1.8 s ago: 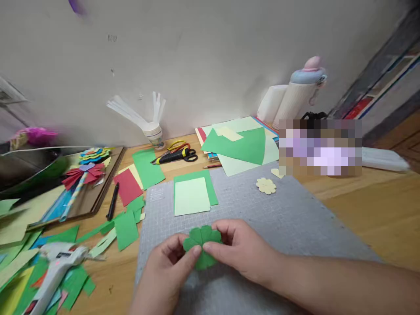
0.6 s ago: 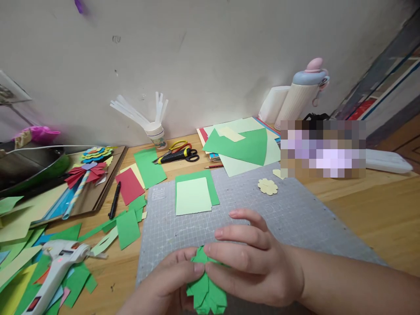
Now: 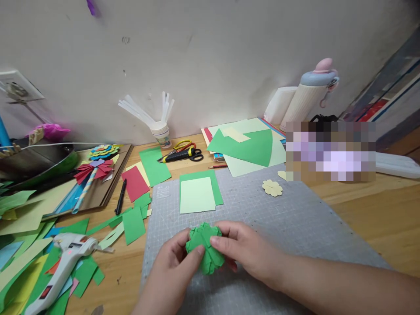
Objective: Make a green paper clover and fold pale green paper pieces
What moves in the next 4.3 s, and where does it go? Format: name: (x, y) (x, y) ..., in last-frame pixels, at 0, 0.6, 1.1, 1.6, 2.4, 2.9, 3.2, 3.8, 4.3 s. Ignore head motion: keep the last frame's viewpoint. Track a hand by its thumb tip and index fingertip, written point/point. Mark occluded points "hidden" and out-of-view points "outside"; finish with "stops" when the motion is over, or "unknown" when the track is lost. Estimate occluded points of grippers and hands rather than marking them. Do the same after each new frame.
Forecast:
left hand: (210, 242)/(211, 245) (210, 244)/(208, 254) (211, 245)/(209, 253) (210, 243)/(208, 251) (210, 243)/(209, 248) (209, 241)/(205, 250) (211, 243)/(203, 254) (216, 245)/(211, 242) (216, 245)/(212, 241)
right hand: (208, 238)/(214, 251) (207, 240)/(216, 250) (208, 244)/(219, 253) (207, 243)/(216, 253) (209, 243)/(217, 251) (209, 246)/(215, 253) (209, 246)/(218, 253) (208, 244)/(209, 248) (209, 248)/(208, 252)

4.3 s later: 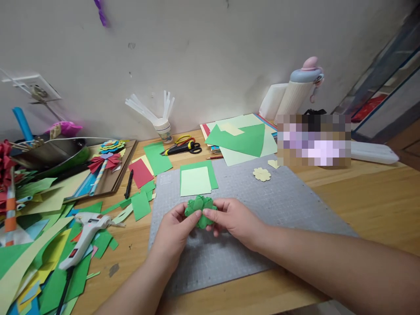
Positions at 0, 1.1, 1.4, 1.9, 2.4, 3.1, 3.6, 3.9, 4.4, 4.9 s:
green paper clover: (201, 212) (202, 217) (203, 220) (197, 213) (196, 209) (199, 217) (195, 222) (208, 244) (212, 247) (213, 242)
left hand: (206, 210)/(205, 210) (207, 213)/(205, 214) (205, 212)/(204, 216) (201, 210)/(202, 211) (198, 208)/(202, 208) (202, 211)/(203, 216) (186, 221)/(196, 219) (198, 237)/(209, 243) (207, 246)/(211, 248) (194, 236)/(213, 240)
right hand: (200, 211)/(201, 218) (208, 222)/(206, 220) (211, 226)/(208, 224) (202, 212)/(205, 215) (200, 212)/(207, 219) (204, 221)/(205, 224) (207, 202)/(203, 236) (209, 215)/(209, 235) (208, 222)/(215, 227) (213, 232)/(214, 239)

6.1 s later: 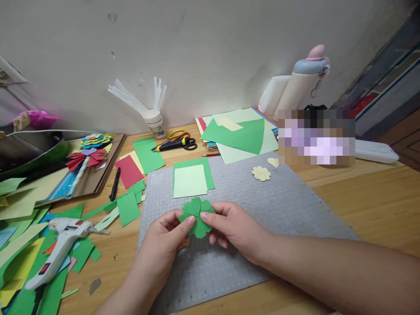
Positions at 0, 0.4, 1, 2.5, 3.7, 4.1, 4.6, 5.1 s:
green paper clover: (198, 216) (196, 222) (197, 223) (198, 227) (198, 223) (197, 224) (196, 229) (197, 221)
left hand: (198, 218)/(192, 224) (199, 217)/(199, 220) (201, 217)/(200, 221) (203, 220)/(202, 225) (199, 217)/(195, 224) (200, 216)/(194, 224) (202, 219)/(196, 228) (197, 215)/(195, 220)
right hand: (199, 215)/(201, 225) (198, 218)/(200, 227) (202, 212)/(210, 224) (197, 218)/(207, 226) (199, 215)/(206, 224) (197, 219)/(207, 225) (198, 230)/(200, 235) (197, 223)/(199, 227)

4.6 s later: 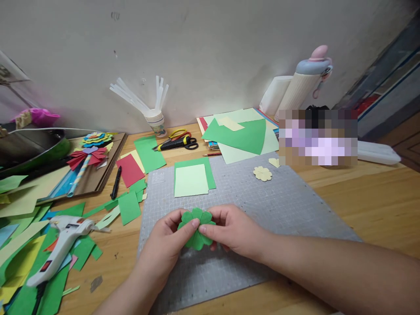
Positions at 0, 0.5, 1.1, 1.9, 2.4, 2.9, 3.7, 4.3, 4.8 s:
green paper clover: (197, 228) (198, 220) (198, 223) (201, 213) (200, 215) (195, 212) (201, 223) (199, 221) (201, 219)
left hand: (203, 219)/(198, 227) (199, 214)/(196, 219) (200, 215)/(197, 221) (199, 215)/(194, 224) (203, 219)/(199, 225) (198, 215)/(195, 221) (209, 227)/(208, 231) (202, 225)/(200, 229) (203, 219)/(199, 225)
right hand: (200, 229)/(202, 234) (199, 222)/(200, 226) (197, 227)/(201, 232) (200, 214)/(201, 218) stops

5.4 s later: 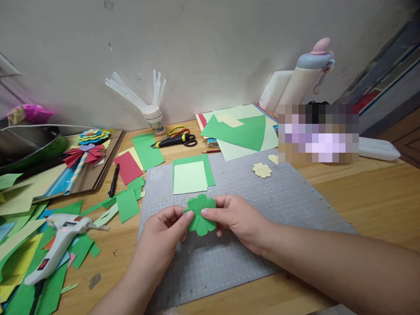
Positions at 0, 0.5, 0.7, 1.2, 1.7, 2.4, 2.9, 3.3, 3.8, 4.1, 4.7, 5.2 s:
green paper clover: (201, 214) (201, 214) (201, 214) (200, 215) (199, 216) (201, 209) (212, 260) (213, 266) (211, 265) (198, 221) (194, 216) (197, 221)
left hand: (196, 211)/(192, 223) (196, 211)/(193, 222) (198, 212)/(194, 221) (197, 211)/(191, 223) (205, 219)/(198, 218) (198, 214)/(192, 203) (183, 250)/(193, 238) (192, 265)/(200, 257) (188, 261)/(206, 257) (201, 219)/(199, 226) (201, 214)/(198, 221) (205, 222)/(203, 225)
right hand: (199, 212)/(198, 216) (199, 211)/(198, 215) (198, 211)/(199, 215) (198, 212)/(199, 216) (197, 216)/(199, 216) (200, 207)/(199, 208) (236, 249)/(218, 250) (233, 252)/(217, 258) (232, 250)/(212, 254) (198, 221)/(203, 224) (199, 212)/(209, 220) (200, 216)/(212, 221)

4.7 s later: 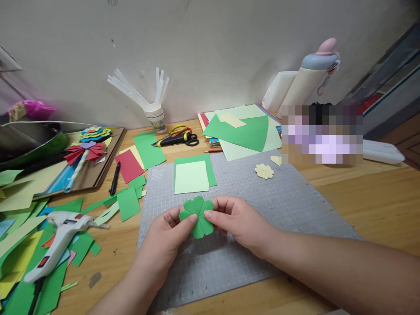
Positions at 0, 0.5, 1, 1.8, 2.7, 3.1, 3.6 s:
green paper clover: (197, 216) (200, 221) (198, 220) (210, 266) (201, 214) (201, 216) (201, 220)
left hand: (203, 214)/(201, 222) (207, 223)/(205, 226) (205, 220)/(206, 219) unknown
right hand: (202, 213)/(212, 221) (203, 216)/(215, 222) (201, 217)/(210, 224) (215, 249)/(211, 259) (206, 208)/(210, 225) (204, 215)/(210, 229) (200, 216)/(205, 226)

